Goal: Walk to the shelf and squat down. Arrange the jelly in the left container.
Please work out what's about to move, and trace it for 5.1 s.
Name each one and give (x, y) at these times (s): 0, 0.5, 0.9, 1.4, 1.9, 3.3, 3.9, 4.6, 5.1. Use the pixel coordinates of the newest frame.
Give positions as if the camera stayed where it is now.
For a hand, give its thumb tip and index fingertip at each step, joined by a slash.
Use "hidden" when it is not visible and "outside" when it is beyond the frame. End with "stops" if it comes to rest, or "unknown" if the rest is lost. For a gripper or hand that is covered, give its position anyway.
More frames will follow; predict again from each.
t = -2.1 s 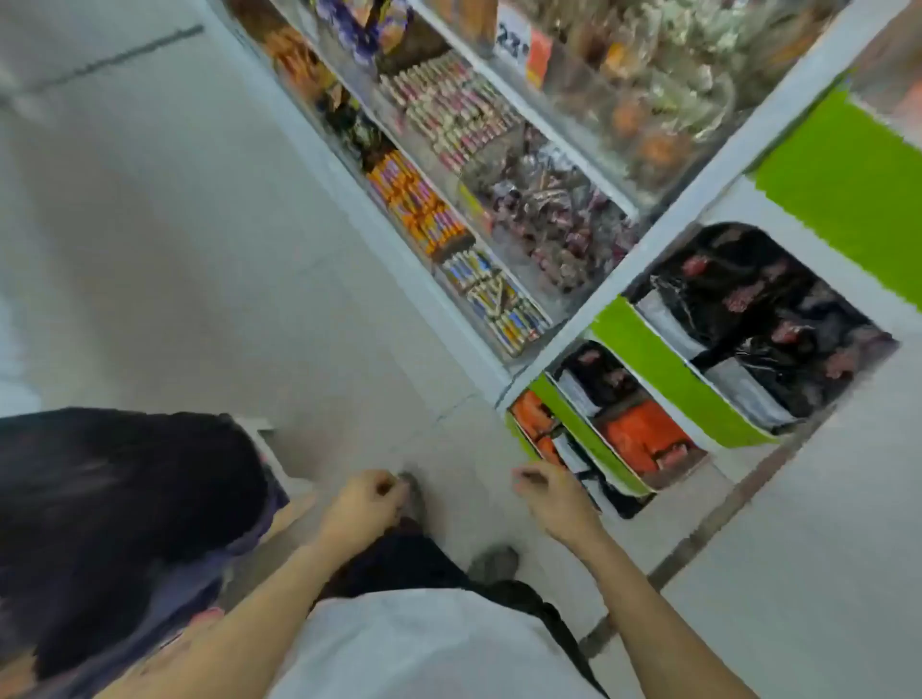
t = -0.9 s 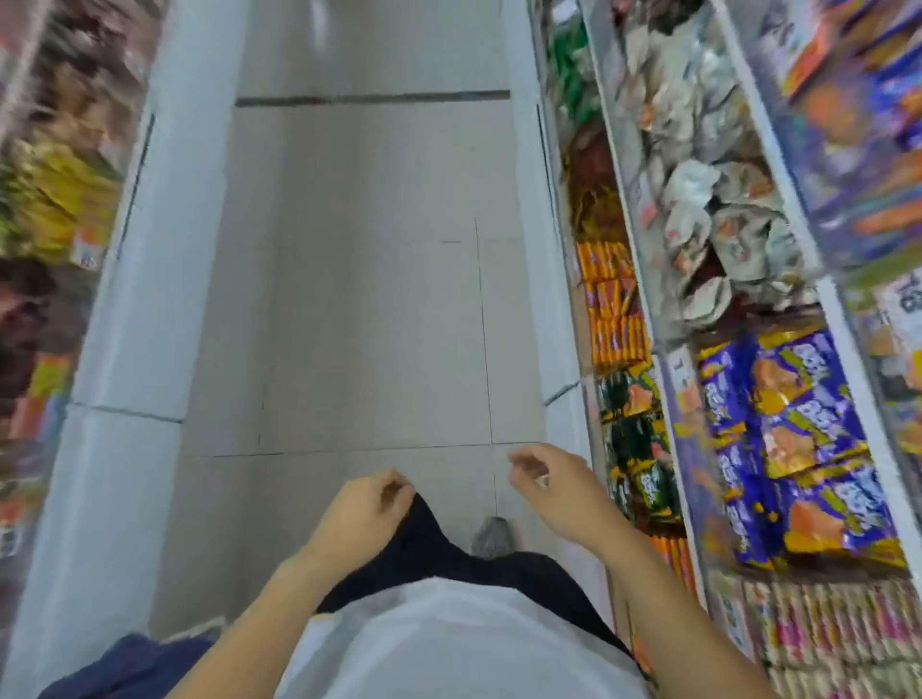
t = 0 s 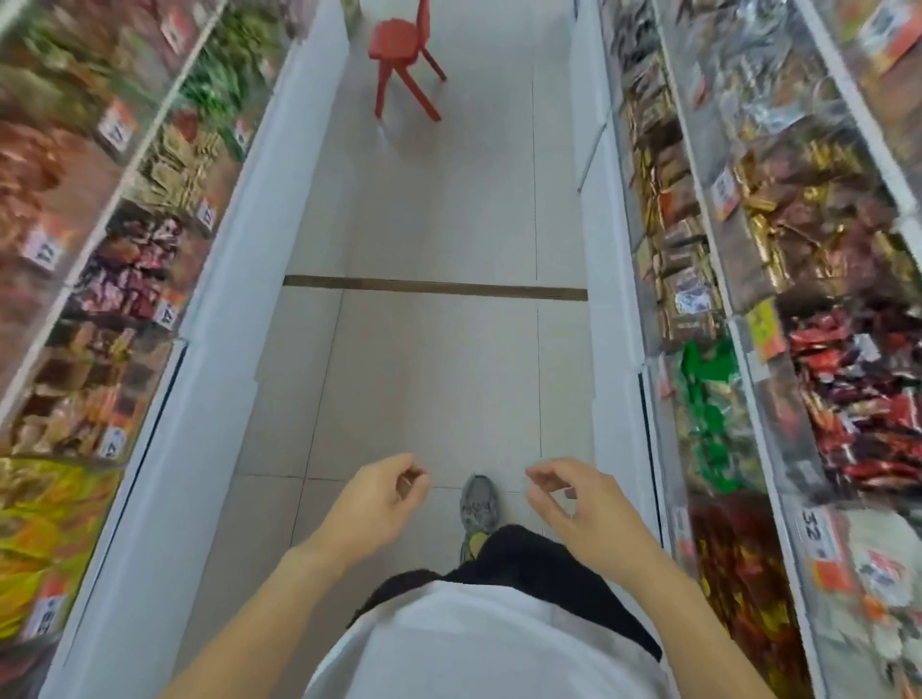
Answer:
red and white jelly pouch: hidden hidden hidden hidden hidden hidden hidden (289, 2) outside
left hand: (427, 478)/(428, 488) (382, 198)/(386, 204) (383, 23)/(385, 31) outside outside outside outside (297, 5)/outside outside
right hand: (531, 492)/(523, 475) (444, 154)/(440, 157) (445, 30)/(442, 30) outside outside outside outside outside outside

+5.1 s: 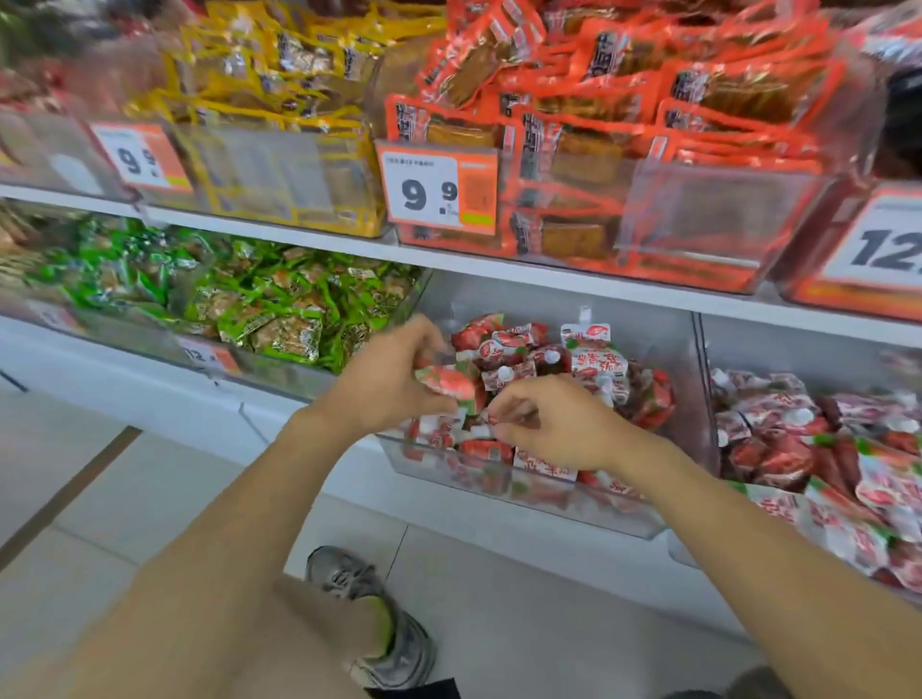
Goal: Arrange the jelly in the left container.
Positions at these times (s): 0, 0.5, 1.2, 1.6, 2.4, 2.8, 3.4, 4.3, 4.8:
red and white jelly pouch: (449, 383) (370, 347) (353, 343) (362, 343) (366, 346) (387, 344) (359, 343) (427, 371) (415, 410)
red and white jelly pouch: (436, 429) (436, 429) (430, 423) (431, 417) (457, 426) (467, 446) (411, 447) (380, 421) (380, 421)
left hand: (456, 402)/(439, 354) (367, 343)/(351, 338) (352, 329)/(338, 331) (362, 329)/(347, 330) (378, 352)/(369, 321) (396, 347)/(390, 320) (364, 346)/(351, 324) (407, 397)/(382, 324) (415, 438)/(401, 382)
right hand: (493, 430)/(487, 415) (427, 423)/(430, 395) (430, 451)/(434, 413) (447, 428)/(457, 408) (456, 396)/(449, 374) (466, 448)/(438, 446) (440, 443)/(427, 435) (436, 369)/(449, 355) (428, 407)/(447, 407)

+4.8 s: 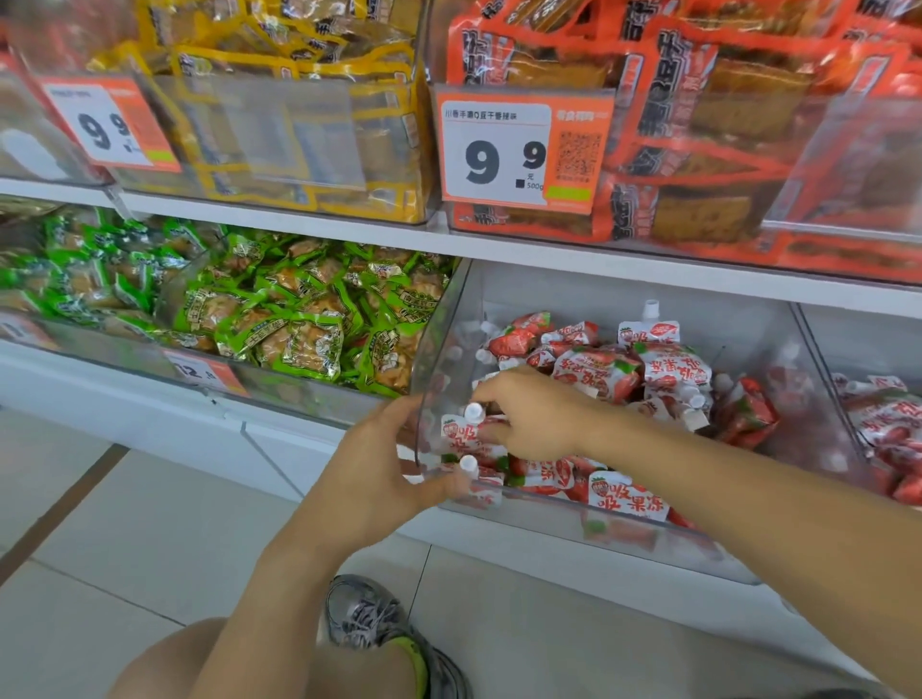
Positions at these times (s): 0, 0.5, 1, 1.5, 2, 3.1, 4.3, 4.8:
red and white jelly pouch: (468, 437) (477, 457) stops
red and white jelly pouch: (545, 473) (545, 473) (545, 473) (549, 462) (514, 383) (487, 415) (482, 434) (482, 434)
red and white jelly pouch: (502, 395) (502, 395) (502, 395) (502, 395) hidden (399, 371) (584, 383) (587, 400)
left hand: (475, 476)/(451, 404) (479, 447)/(444, 369) (501, 455)/(501, 444) (504, 456)/(501, 443) (526, 427)/(509, 323) (424, 374)/(376, 363) (447, 397)/(440, 357) (443, 396)/(436, 357)
right hand: (478, 430)/(503, 430) (566, 486)/(536, 435) (559, 454)/(542, 410) (584, 461)/(544, 434) (543, 380)/(515, 369) (492, 435)/(486, 411) (582, 379)/(599, 366) (523, 421)/(508, 385)

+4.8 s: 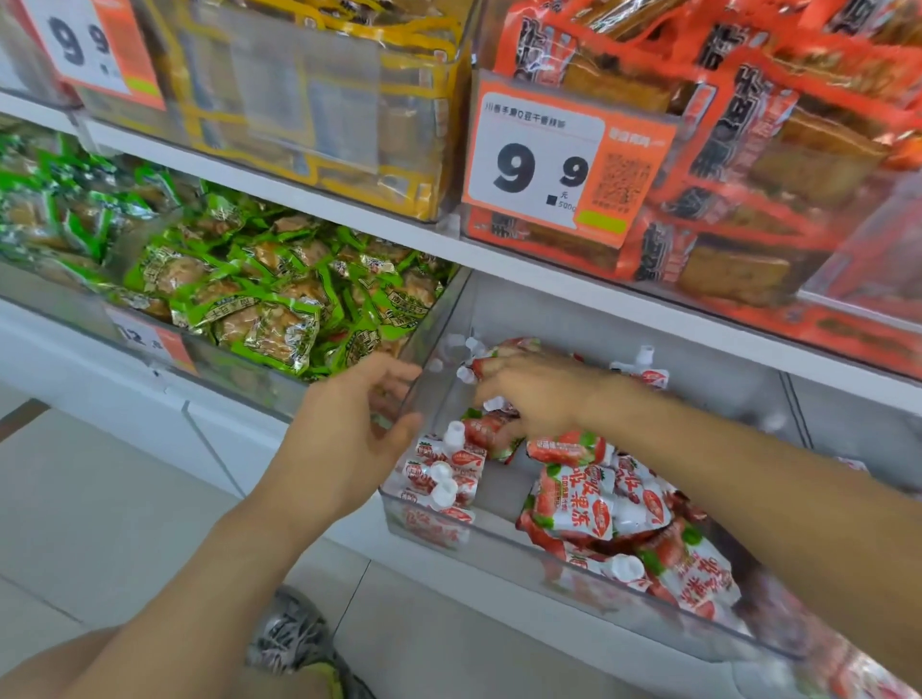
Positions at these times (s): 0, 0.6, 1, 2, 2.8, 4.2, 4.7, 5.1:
red and white jelly pouch: (497, 356) (483, 367) (468, 385) (465, 438) stops
red and white jelly pouch: (490, 431) (490, 431) (490, 431) (490, 431) (529, 375) (459, 410) stops
red and white jelly pouch: hidden hidden hidden hidden hidden (416, 352) (471, 379) (502, 469)
left hand: (418, 414)/(419, 370) (419, 415)/(421, 371) (420, 414)/(418, 372) (423, 415)/(421, 372) (528, 416)/(518, 331) (435, 377)/(406, 330) (476, 412)/(472, 347) (423, 419)/(420, 379)
right hand: (496, 451)/(486, 410) (501, 447)/(504, 385) (452, 419)/(492, 380) (503, 416)/(470, 395) (528, 357)/(521, 346) (476, 417)/(449, 392) (472, 425)/(460, 347) (524, 408)/(514, 391)

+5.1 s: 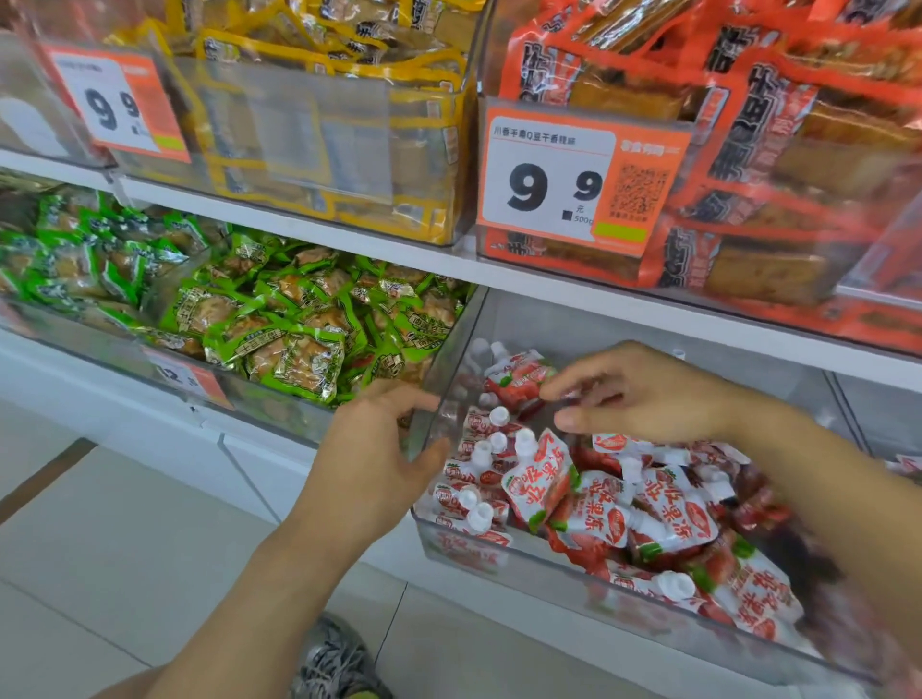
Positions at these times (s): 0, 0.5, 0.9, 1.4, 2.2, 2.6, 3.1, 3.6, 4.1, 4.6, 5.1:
red and white jelly pouch: (537, 478) (537, 478) (537, 478) (537, 478) (537, 478) (537, 478) (537, 478) (537, 478) (537, 478) (537, 478) (580, 380)
red and white jelly pouch: (519, 378) (517, 379) (514, 388) (517, 375) (501, 405) stops
red and white jelly pouch: hidden hidden (574, 399) (574, 399) (574, 399) (574, 399) (582, 372) (522, 371) (497, 385) (507, 390) (507, 390)
right hand: (553, 424)/(542, 406) (513, 409)/(504, 369) (532, 367)/(574, 373) (519, 388)/(514, 360) (510, 410)/(503, 414) (562, 420)/(522, 389) (582, 363)/(591, 365) (523, 380)/(513, 362) (507, 388)/(501, 392) (558, 514)/(527, 470) (587, 332)/(603, 369)

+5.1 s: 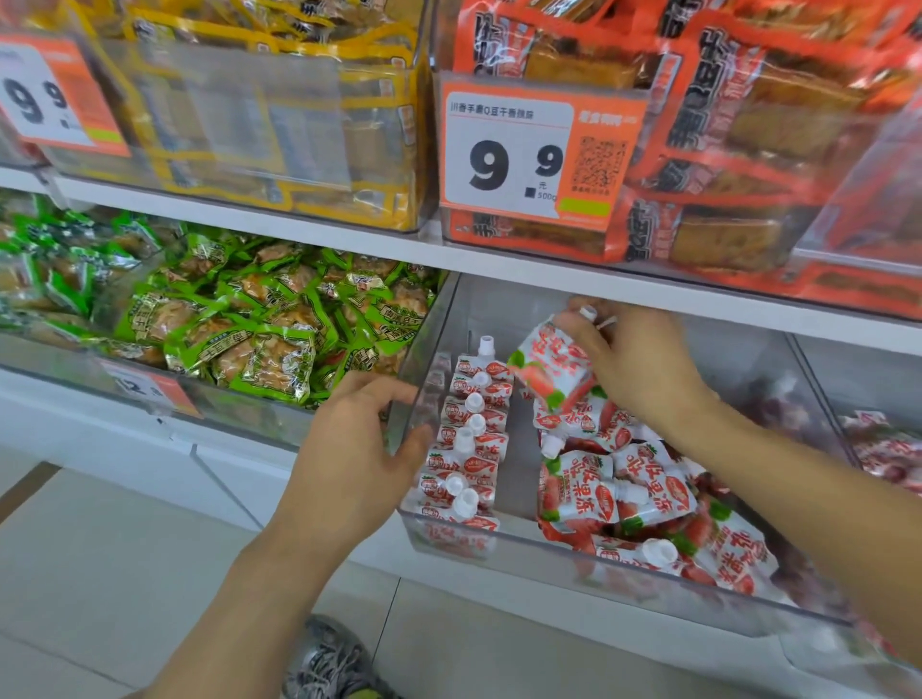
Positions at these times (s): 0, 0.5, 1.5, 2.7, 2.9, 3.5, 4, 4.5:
red and white jelly pouch: (555, 360) (489, 354) hidden (484, 376) stops
red and white jelly pouch: (576, 418) (576, 418) (612, 404) (492, 333) (503, 338) (504, 344) (497, 348) (489, 341)
left hand: (430, 419)/(427, 391) (426, 417)/(425, 389) (527, 349)/(522, 304) (508, 470)/(489, 378) (506, 467)/(488, 379) (505, 463)/(490, 378) (507, 458)/(489, 376) (502, 483)/(497, 393)
right hand: (559, 312)/(577, 348) (494, 349)/(490, 340) (598, 419)/(574, 353) (499, 336)/(485, 314) (509, 336)/(499, 325) (511, 376)/(491, 352) (497, 348)/(484, 335) (500, 361)/(498, 334)

